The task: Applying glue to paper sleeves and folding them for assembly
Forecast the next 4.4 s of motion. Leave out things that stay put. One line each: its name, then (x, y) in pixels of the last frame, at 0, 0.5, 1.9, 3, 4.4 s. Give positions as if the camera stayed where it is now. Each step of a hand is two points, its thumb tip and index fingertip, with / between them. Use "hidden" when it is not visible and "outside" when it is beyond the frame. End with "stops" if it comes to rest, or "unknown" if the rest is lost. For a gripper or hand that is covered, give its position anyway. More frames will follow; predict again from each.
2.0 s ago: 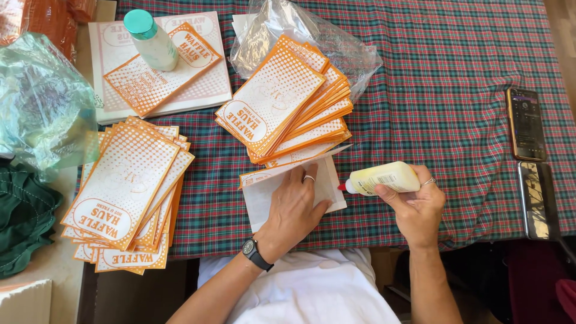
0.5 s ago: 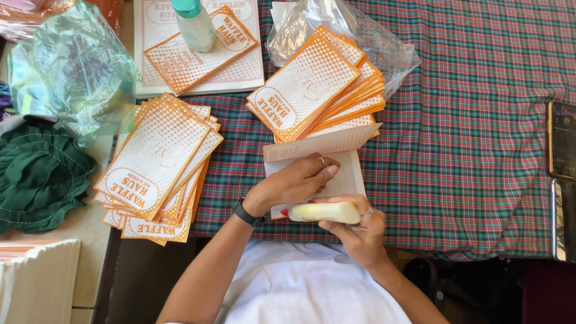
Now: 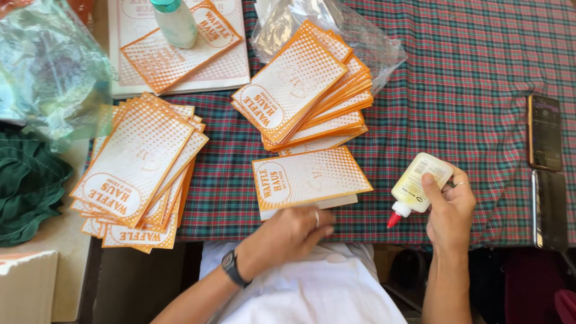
orange and white paper sleeve: (311, 178) (307, 182) (307, 181) (306, 182) (189, 153)
left hand: (331, 228)/(329, 224) (292, 220)/(290, 204) (281, 220)/(284, 213) (322, 178)/(324, 169) (156, 176)/(155, 166)
right hand: (425, 176)/(436, 164) (360, 206)/(354, 200) (352, 202)/(347, 193) (353, 204)/(341, 153) (319, 116)/(304, 106)

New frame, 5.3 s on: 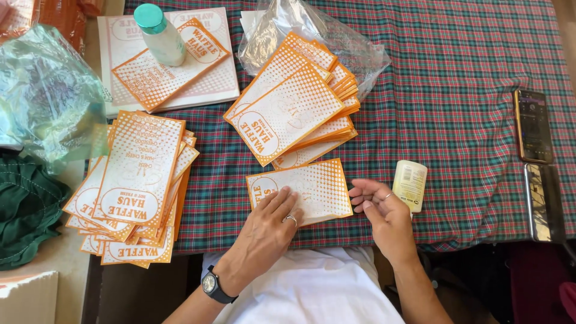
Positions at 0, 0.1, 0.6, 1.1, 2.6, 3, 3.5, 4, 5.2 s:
orange and white paper sleeve: (301, 193) (299, 192) (298, 196) (299, 191) (331, 169) stops
left hand: (297, 221)/(299, 211) (290, 213)/(297, 211) (353, 245)/(343, 241) (317, 194)/(316, 184) (302, 201)/(305, 195) (302, 208)/(314, 188) (304, 214)/(319, 189) (303, 214)/(319, 191) (314, 215)/(319, 192)
right hand: (363, 200)/(355, 183) (365, 199)/(365, 191) (357, 201)/(329, 179) (404, 189)/(418, 173) (315, 236)/(307, 212) (317, 235)/(308, 213) (318, 234)/(309, 214) (328, 230)/(322, 206) (343, 220)/(344, 192)

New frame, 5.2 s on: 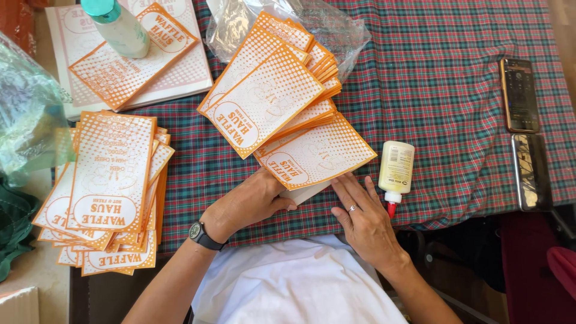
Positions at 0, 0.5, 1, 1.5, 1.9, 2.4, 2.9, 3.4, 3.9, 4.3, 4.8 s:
glue bottle with red tip: (396, 170) (396, 170) (396, 170) (396, 170) (396, 170) (396, 170) (395, 165) (372, 151) (365, 141) (383, 176) (372, 183)
orange and white paper sleeve: (316, 156) (317, 155) (315, 155) (315, 155) (316, 156) (287, 169) (281, 161) (278, 155) (274, 151) stops
left hand: (301, 205)/(304, 181) (300, 204)/(301, 183) (303, 203)/(301, 184) (300, 201)/(299, 186) (294, 190)/(300, 181) (286, 191)/(282, 166) (311, 180)/(309, 152) (318, 195)/(309, 149) (320, 206)/(309, 147) (326, 204)/(308, 149) (305, 195)/(307, 152)
right hand: (331, 208)/(330, 179) (339, 197)/(339, 169) (330, 206)/(324, 186) (324, 211)/(310, 194) (298, 249)/(285, 213) (302, 241)/(293, 228) (387, 171)/(402, 153) (365, 158)/(381, 145) (360, 148)/(374, 136) (381, 183)/(395, 166) (366, 191)/(381, 179)

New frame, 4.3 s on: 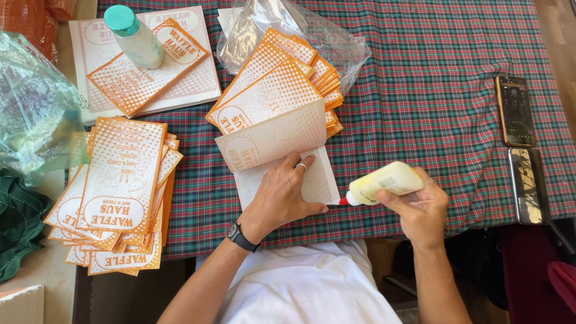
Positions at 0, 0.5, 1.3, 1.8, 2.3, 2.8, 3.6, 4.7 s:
glue bottle with red tip: (383, 184) (372, 191) (315, 187) (382, 139) (382, 146) stops
orange and white paper sleeve: (278, 159) (278, 159) (274, 157) (287, 175) (285, 180) stops
left hand: (327, 210)/(311, 157) (307, 202)/(310, 160) (302, 168)/(300, 183) (313, 199)/(311, 195) (263, 225)/(269, 215) (258, 219)/(265, 208) (258, 218)/(263, 208) (231, 187)/(231, 166)
right hand: (381, 191)/(394, 175) (367, 199)/(381, 188) (314, 195)/(323, 178) (375, 139)/(374, 120) (337, 201)/(336, 196) (331, 203)/(326, 197) (332, 197)/(324, 171) (329, 197)/(324, 152)

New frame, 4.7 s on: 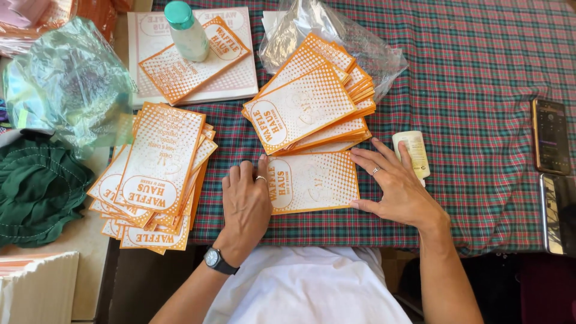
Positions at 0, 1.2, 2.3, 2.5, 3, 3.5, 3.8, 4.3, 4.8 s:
glue bottle with red tip: (413, 155) (413, 155) (413, 155) (413, 155) (413, 155) (412, 159) (407, 171) (393, 164) (398, 206)
orange and white paper sleeve: (311, 183) (149, 158) stops
orange and white paper sleeve: (300, 108) (324, 197) (322, 198) (321, 196) (324, 195) (313, 189) (312, 175) (312, 178) (311, 184)
left hand: (259, 182)/(261, 162) (202, 171)/(174, 156) (307, 219)/(307, 209) (298, 206)/(294, 206) (354, 245)/(354, 227) (333, 198)/(329, 187) (337, 205)/(337, 161) (342, 223)/(336, 162) (343, 234)/(335, 163)
right hand: (352, 203)/(352, 158) (362, 210)/(365, 187) (378, 212)/(371, 215) (380, 212)/(383, 211) (373, 203)/(350, 194) (397, 170)/(418, 152) (392, 183)/(408, 168) (382, 171)/(396, 160) (390, 216)/(401, 199)

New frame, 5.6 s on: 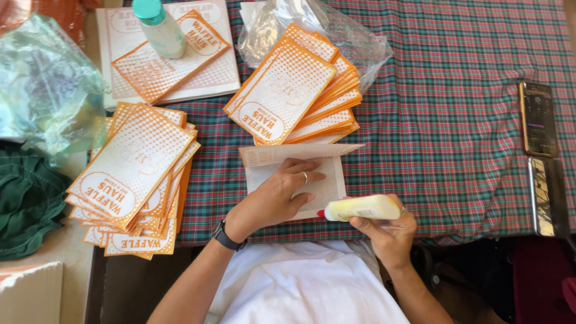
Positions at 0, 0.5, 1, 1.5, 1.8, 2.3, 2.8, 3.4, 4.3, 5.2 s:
glue bottle with red tip: (362, 209) (285, 215) (404, 172) stops
orange and white paper sleeve: (296, 177) (295, 169) (299, 187) (296, 189) (296, 188) (295, 188) (295, 188) (294, 189) (295, 189) (115, 166)
orange and white paper sleeve: (282, 90) (282, 90) (282, 90) (282, 90) (282, 90) (282, 90) (282, 90) (282, 90) (282, 90) (320, 192)
left hand: (312, 196)/(324, 173) (302, 177)/(317, 173) (317, 251)/(318, 245) (270, 225)/(277, 214) (265, 222)/(274, 213) (264, 220)/(272, 212) (270, 225)/(274, 211) (334, 196)/(336, 174) (310, 230)/(295, 178) (175, 170)/(133, 154)
right hand: (347, 220)/(360, 204) (280, 227)/(287, 204) (409, 172)/(409, 163) (347, 214)/(343, 209) (343, 215)/(335, 208) (341, 215)/(335, 208) (340, 209)/(337, 199) (341, 212)/(335, 164) (331, 162)/(333, 143) (333, 217)/(335, 194)

